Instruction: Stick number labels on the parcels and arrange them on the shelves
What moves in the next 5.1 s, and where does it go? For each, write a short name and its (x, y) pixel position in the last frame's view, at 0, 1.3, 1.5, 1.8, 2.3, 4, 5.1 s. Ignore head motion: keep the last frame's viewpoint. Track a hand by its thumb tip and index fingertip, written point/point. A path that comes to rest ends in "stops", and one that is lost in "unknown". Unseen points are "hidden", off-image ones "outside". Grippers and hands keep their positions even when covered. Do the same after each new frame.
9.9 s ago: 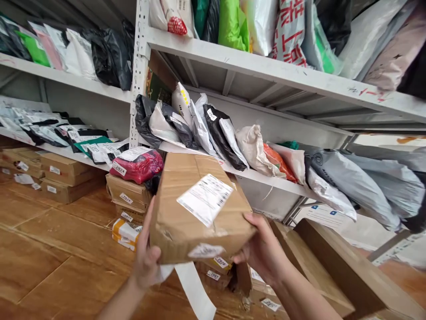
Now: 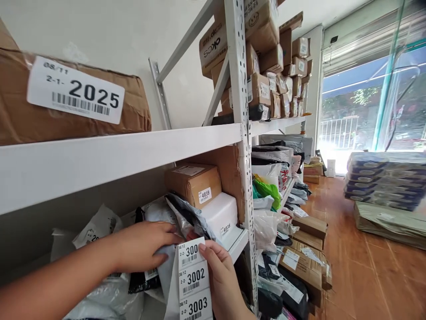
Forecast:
strip of number labels: (194, 289) hidden hidden (197, 289) (188, 286) (193, 291) (216, 289)
light grey mailer bag: (163, 244) (179, 271) (179, 270) (175, 289) stops
black mailer bag: (190, 218) (190, 218) (195, 232) (190, 221) (184, 231) (172, 230) (188, 270)
pale blue mailer bag: hidden hidden hidden hidden (191, 226) (191, 226) (196, 244)
number label 3001: (191, 252) (177, 274) (177, 274) (177, 274) hidden hidden hidden
number label 3002: (194, 279) hidden hidden (189, 269) (182, 261) hidden hidden
number label 3003: (196, 308) hidden hidden (197, 289) (188, 283) (187, 277) (181, 264)
number label 3004: hidden hidden hidden (205, 311) hidden (199, 303) (216, 286)
left hand: (166, 259)/(188, 246) (175, 242)/(179, 225) (173, 239)/(177, 235) (170, 254)/(180, 224) (165, 270)/(172, 280) (174, 257)/(193, 269) (176, 255)/(189, 256)

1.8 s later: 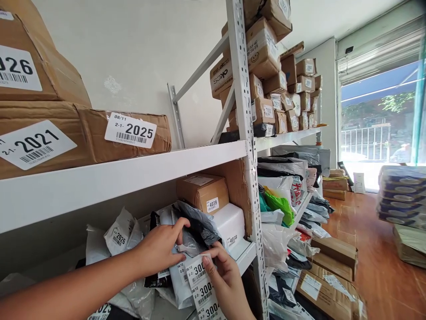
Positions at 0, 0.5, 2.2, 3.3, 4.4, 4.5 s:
strip of number labels: (203, 292) (195, 288) (199, 291) (220, 292) hidden hidden
black mailer bag: (198, 228) (193, 235) (183, 233) (196, 269) stops
pale blue mailer bag: hidden (200, 228) (200, 228) (203, 246) (206, 253) (202, 256)
number label 3002: (196, 272) (190, 264) hidden hidden hidden hidden
number label 3003: (203, 292) (194, 286) (194, 277) (189, 266) hidden hidden
number label 3004: (210, 311) hidden (205, 302) (220, 288) (189, 253) (189, 253)
left hand: (179, 257)/(189, 229) (175, 270)/(181, 280) (183, 258)/(200, 271) (185, 257)/(196, 260) (197, 244)/(202, 239) (197, 247)/(198, 253)
right hand: (204, 258)/(200, 262) (197, 247)/(196, 259) (203, 269)/(197, 274) (222, 280)/(221, 274) unknown

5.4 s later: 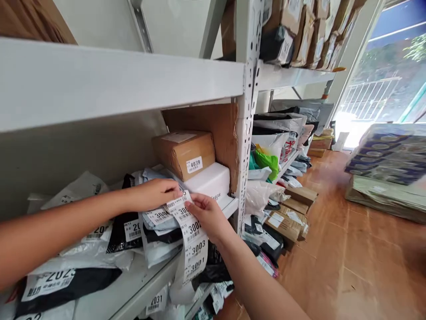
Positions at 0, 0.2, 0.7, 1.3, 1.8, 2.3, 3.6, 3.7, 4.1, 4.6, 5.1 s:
strip of number labels: (192, 240) (191, 247) (186, 252) (195, 253) (254, 287) (245, 303) (222, 312) (222, 311) outside (232, 283) (228, 278)
small white mailer bag: (172, 182) (170, 188) (167, 189) (169, 198) (172, 195) (174, 193) stops
number label 3001: (184, 212) (183, 215) (181, 222) (185, 224) (247, 264) (234, 291) (207, 278) (207, 278) hidden hidden hidden
number label 3002: (192, 228) (189, 231) (184, 246) (190, 244) (257, 285) (246, 304) (214, 292) (214, 292) (229, 309) (224, 249) (224, 250)
right hand: (183, 202)/(184, 205) (181, 199)/(185, 208) (182, 203)/(182, 203) (182, 210)/(187, 214) (255, 267)/(258, 266) (237, 291)/(239, 293) (209, 279)/(215, 292) (209, 280)/(214, 292) (225, 304)/(238, 308) (221, 251)/(221, 261) (220, 251)/(222, 263)

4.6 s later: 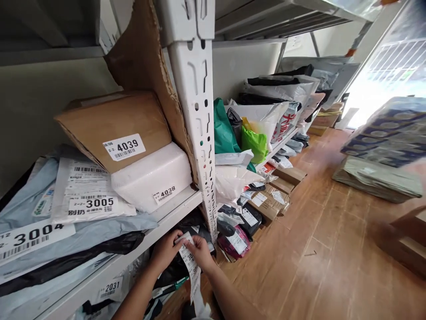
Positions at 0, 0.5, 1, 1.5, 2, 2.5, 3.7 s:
strip of number labels: (193, 269) (190, 264) (196, 272) (202, 265) (195, 251) (186, 302) (200, 265)
black plastic parcel: (178, 260) (178, 260) (186, 245) (190, 246) (191, 249) (196, 240) (192, 238)
left hand: (182, 237)/(183, 238) (182, 237)/(183, 240) (179, 237)/(179, 241) (176, 230)/(181, 230) (177, 244)/(176, 247) (173, 247)/(176, 248) (195, 228)/(196, 224)
right hand: (185, 239)/(187, 247) (186, 238)/(188, 247) (192, 249)/(203, 260) (204, 245)/(204, 252) (197, 234)/(196, 238) (180, 292)/(172, 285) (220, 238)/(216, 249)

